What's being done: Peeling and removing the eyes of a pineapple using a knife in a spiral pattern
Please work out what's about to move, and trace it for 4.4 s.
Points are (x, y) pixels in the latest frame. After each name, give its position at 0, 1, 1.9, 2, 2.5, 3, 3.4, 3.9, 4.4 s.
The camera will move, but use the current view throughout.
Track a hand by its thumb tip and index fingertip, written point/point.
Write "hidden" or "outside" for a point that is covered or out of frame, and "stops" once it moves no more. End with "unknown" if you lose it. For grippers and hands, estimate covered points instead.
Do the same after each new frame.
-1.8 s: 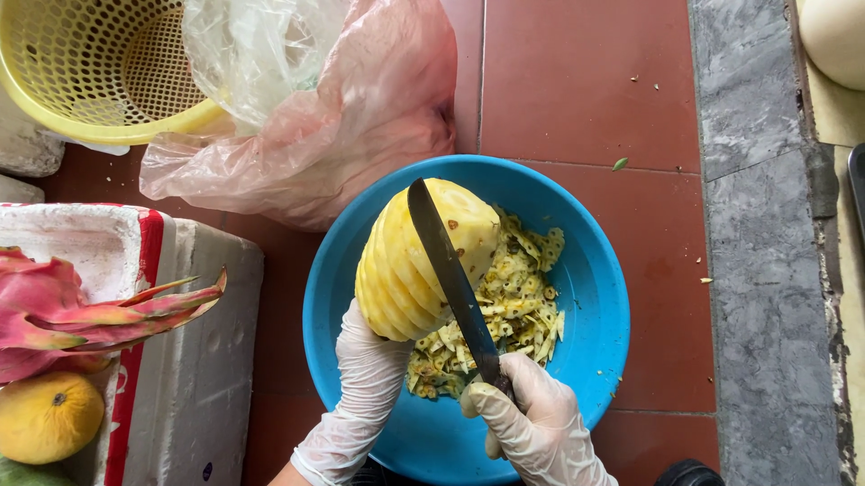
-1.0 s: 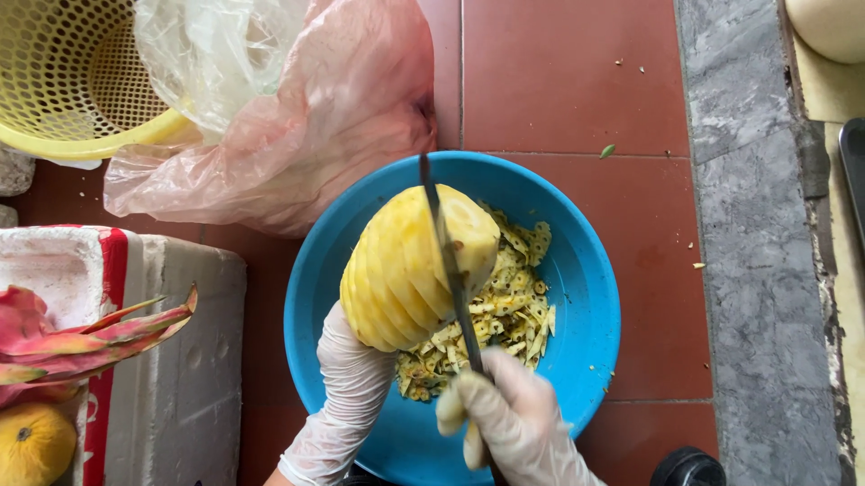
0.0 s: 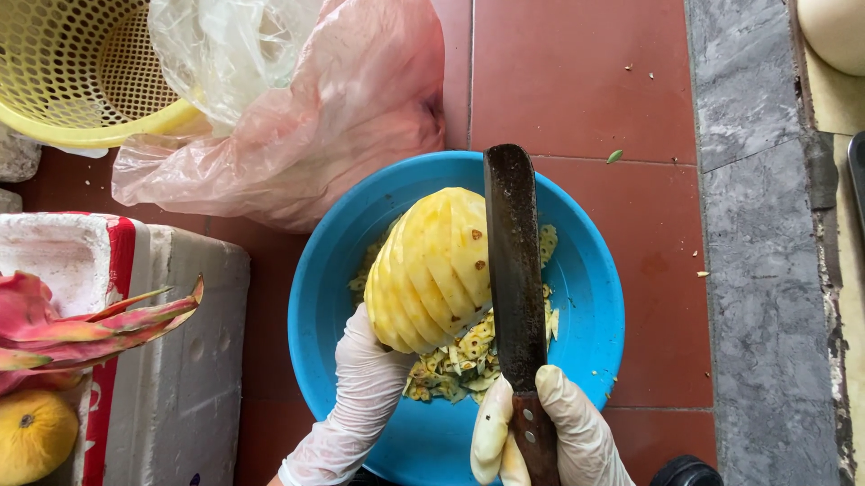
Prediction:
peeled yellow pineapple: (434, 270) (434, 279) (439, 289) (440, 289) (435, 278) (442, 297) (439, 298) (443, 301) (437, 290)
dark-bladed knife with wooden handle: (520, 321) (523, 339) (484, 343) (483, 335) (490, 321) (522, 338) (519, 339) (515, 337) (558, 321)
left hand: (376, 320)/(387, 310) (407, 374)/(409, 342) (405, 398)/(410, 373) (406, 398)/(410, 367) (404, 369)/(408, 331) (411, 406)/(420, 375) (406, 406)/(414, 373) (395, 403)/(406, 375) (394, 388)/(405, 362)
right hand: (551, 367)/(509, 383) (539, 407)/(535, 426) (507, 407)/(523, 413) (506, 403)/(520, 406) (511, 395)/(500, 427) (564, 385)/(520, 380) (546, 386)/(529, 432) (542, 384)/(510, 446) (571, 389)/(535, 422)

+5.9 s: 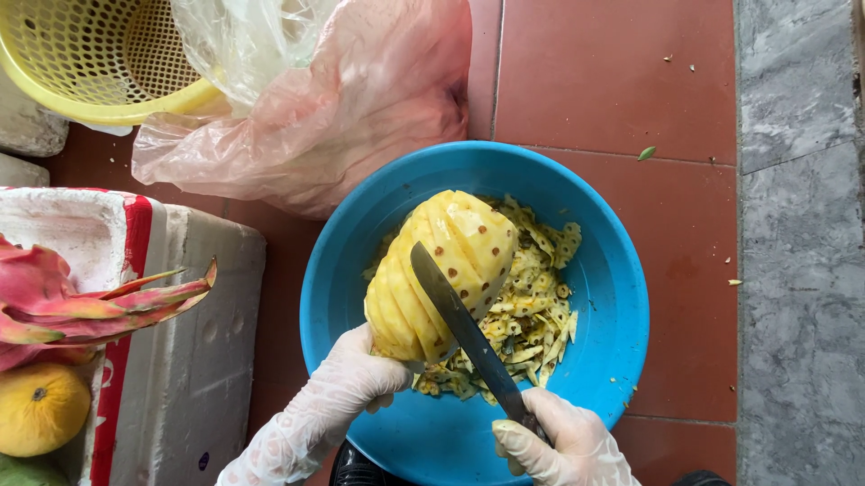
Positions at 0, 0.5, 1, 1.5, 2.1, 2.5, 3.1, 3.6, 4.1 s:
peeled yellow pineapple: (441, 277) (448, 273) (450, 281) (458, 283) (477, 297) (453, 269) (455, 272) (463, 270) (452, 269)
dark-bladed knife with wooden handle: (478, 350) (482, 316) (518, 341) (517, 340) (520, 308) (491, 347) (480, 347) (480, 314) (505, 335)
left hand: (409, 383)/(411, 352) (405, 368)/(412, 331) (413, 386)/(425, 355) (416, 390)/(426, 365) (415, 388)/(429, 353) (413, 369)/(417, 343) (411, 374)/(416, 348) (419, 361)/(421, 328) (417, 370)/(420, 341)
right hand: (493, 416)/(499, 431) (488, 373)/(485, 395) (550, 385)/(514, 434) (543, 383)/(510, 443) (537, 330)/(492, 405) (509, 410)/(506, 434) (490, 403)/(498, 427) (480, 361)/(479, 392) (528, 373)/(497, 436)

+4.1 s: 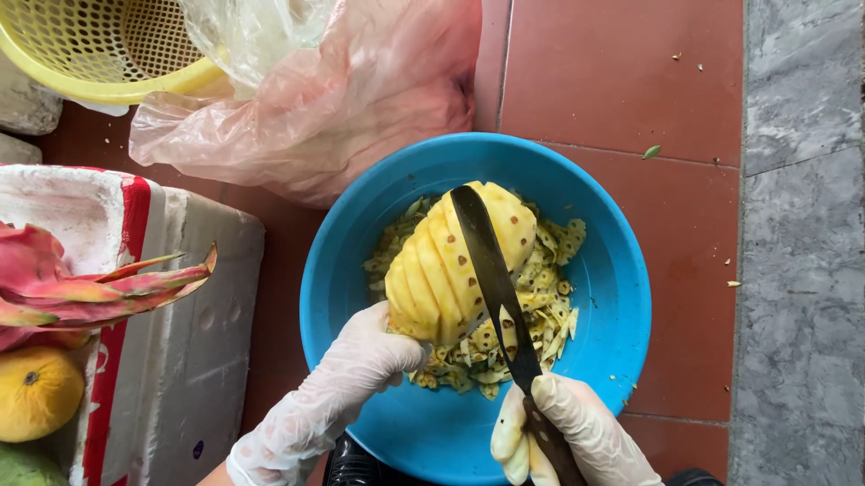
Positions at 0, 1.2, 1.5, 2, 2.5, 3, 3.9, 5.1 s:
dark-bladed knife with wooden handle: (512, 331) (504, 311) (524, 293) (483, 351) (480, 353) (475, 347) (516, 351) (500, 334)
left hand: (421, 363)/(424, 335) (414, 368)/(422, 341) (417, 354)/(420, 334) (427, 360)/(440, 352) (428, 364)/(449, 369) (424, 378)/(438, 378) (431, 374)/(457, 374) (426, 385)/(445, 389)
right hand: (535, 369)/(502, 432) (516, 331)/(474, 404) (541, 320)/(490, 379) (493, 422)/(498, 428) (492, 422)/(498, 431) (481, 410)/(491, 431) (558, 399)/(556, 421) (522, 364)/(485, 440)

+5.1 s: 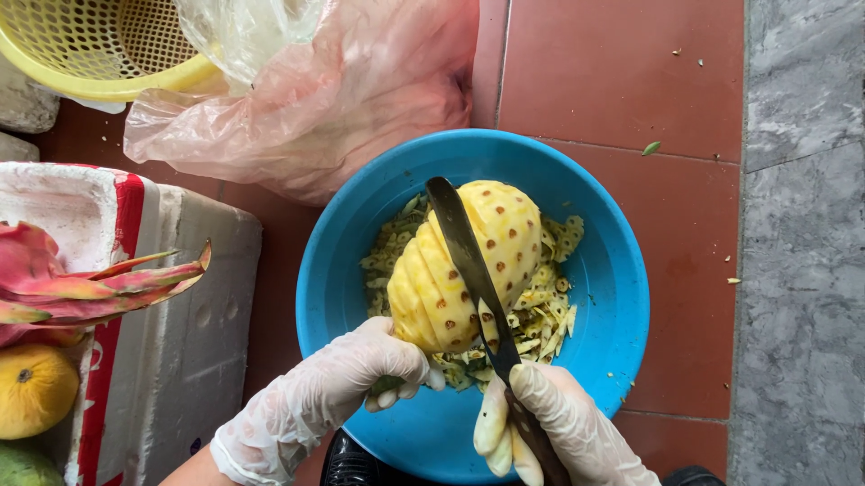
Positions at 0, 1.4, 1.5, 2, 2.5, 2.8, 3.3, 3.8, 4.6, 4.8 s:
peeled yellow pineapple: (464, 265) (451, 255) (452, 256) (463, 262) (457, 260) (468, 268) (466, 269) (482, 283) (438, 248) (438, 250)
dark-bladed knife with wooden handle: (495, 328) (460, 359) (461, 358) (464, 346) (510, 346) (505, 353) (497, 354) (489, 329) (464, 364) (468, 363)
left hand: (420, 379)/(440, 384) (427, 352)/(446, 360) (428, 353)/(449, 363) (450, 371)/(461, 378) (440, 361)/(453, 374) (438, 366)/(461, 390) (439, 369)/(461, 392) (457, 391)/(454, 392) (424, 347)/(430, 354) (427, 346)/(432, 352)
right hand: (516, 359)/(479, 435) (477, 425)/(496, 434) (478, 426)/(496, 434) (477, 408)/(482, 435) (535, 414)/(504, 422) (531, 409)/(502, 408) (521, 412)/(477, 395) (511, 366)/(472, 437) (480, 430)/(495, 440) (485, 430)/(498, 438)

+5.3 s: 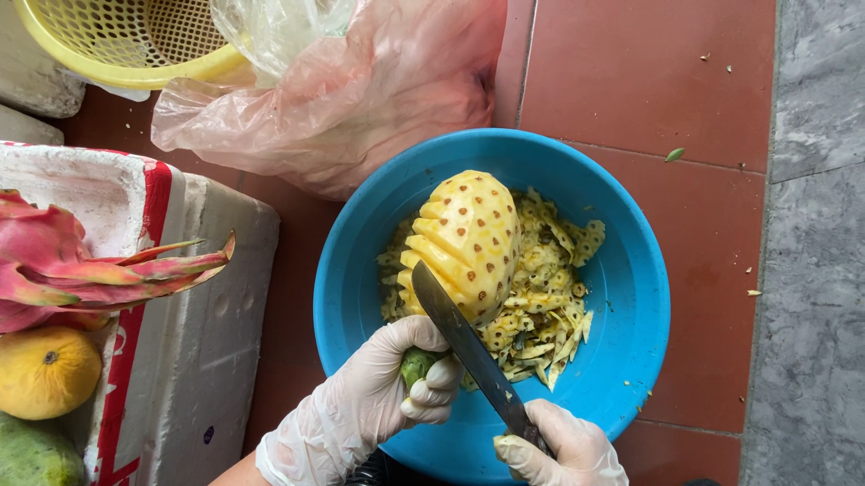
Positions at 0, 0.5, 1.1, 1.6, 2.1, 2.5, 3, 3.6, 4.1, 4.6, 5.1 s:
peeled yellow pineapple: (461, 250) (466, 256) (479, 273) (430, 264) (432, 284) (478, 334) (546, 346) (490, 252) (482, 247) (485, 252) (499, 264)
dark-bladed knife with wooden handle: (480, 363) (500, 364) (496, 354) (627, 336) (710, 396) (766, 364) (630, 290) (580, 347) (490, 343) (490, 335) (479, 322)
left hand: (443, 345)/(451, 352) (452, 352)/(477, 368) (454, 369)/(480, 392) (426, 358)/(446, 373) (420, 381)/(438, 400) (434, 465)/(452, 474) (476, 447)/(483, 394) (458, 351)/(454, 312) (445, 361)/(447, 323) (450, 350)/(440, 308) (445, 361)/(452, 333)
right hand: (498, 431)/(510, 440) (522, 437)/(523, 461) (522, 398)/(474, 417) (638, 379)/(635, 406) (716, 420)/(734, 422) (802, 384)/(693, 394) (656, 359)/(572, 282) (589, 421)/(538, 415) (519, 428)/(527, 400) (511, 413)/(517, 387) (494, 414)/(509, 406)

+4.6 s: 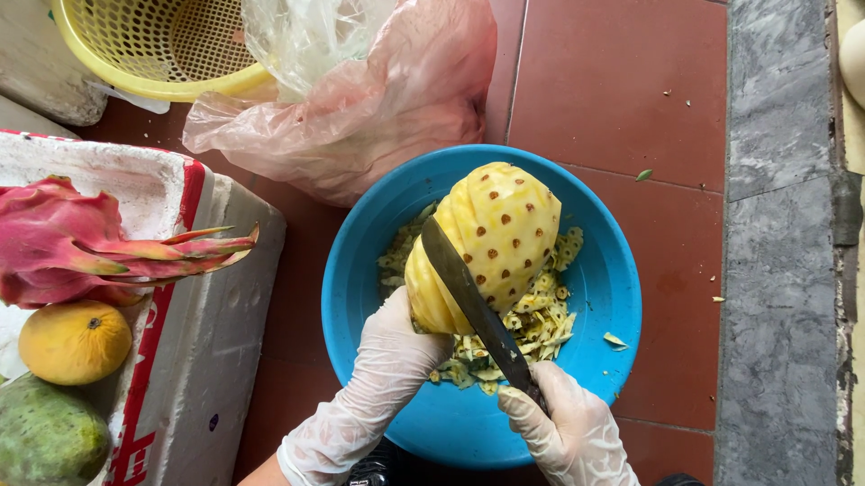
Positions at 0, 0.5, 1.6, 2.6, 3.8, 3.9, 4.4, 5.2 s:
peeled yellow pineapple: (481, 248) (493, 256) (484, 264) (481, 265) (476, 262) (476, 263) (493, 276) (488, 278)
dark-bladed knife with wooden handle: (485, 321) (476, 306) (520, 333) (545, 366) (502, 313) (502, 314) (496, 329) (543, 337)
left hand: (450, 334)/(440, 299) (446, 340)/(451, 319) (444, 353)/(443, 322) (440, 344)/(441, 319) (441, 338)/(432, 305) (441, 337)/(429, 304) (445, 357)/(446, 323) (447, 360)/(449, 326)
right hand: (505, 386)/(509, 370) (490, 383)/(503, 382) (542, 372)/(503, 419) (552, 386)/(532, 414) (513, 377)/(512, 397) (510, 371)/(508, 401) (520, 381)/(521, 387) (566, 372)/(524, 423)

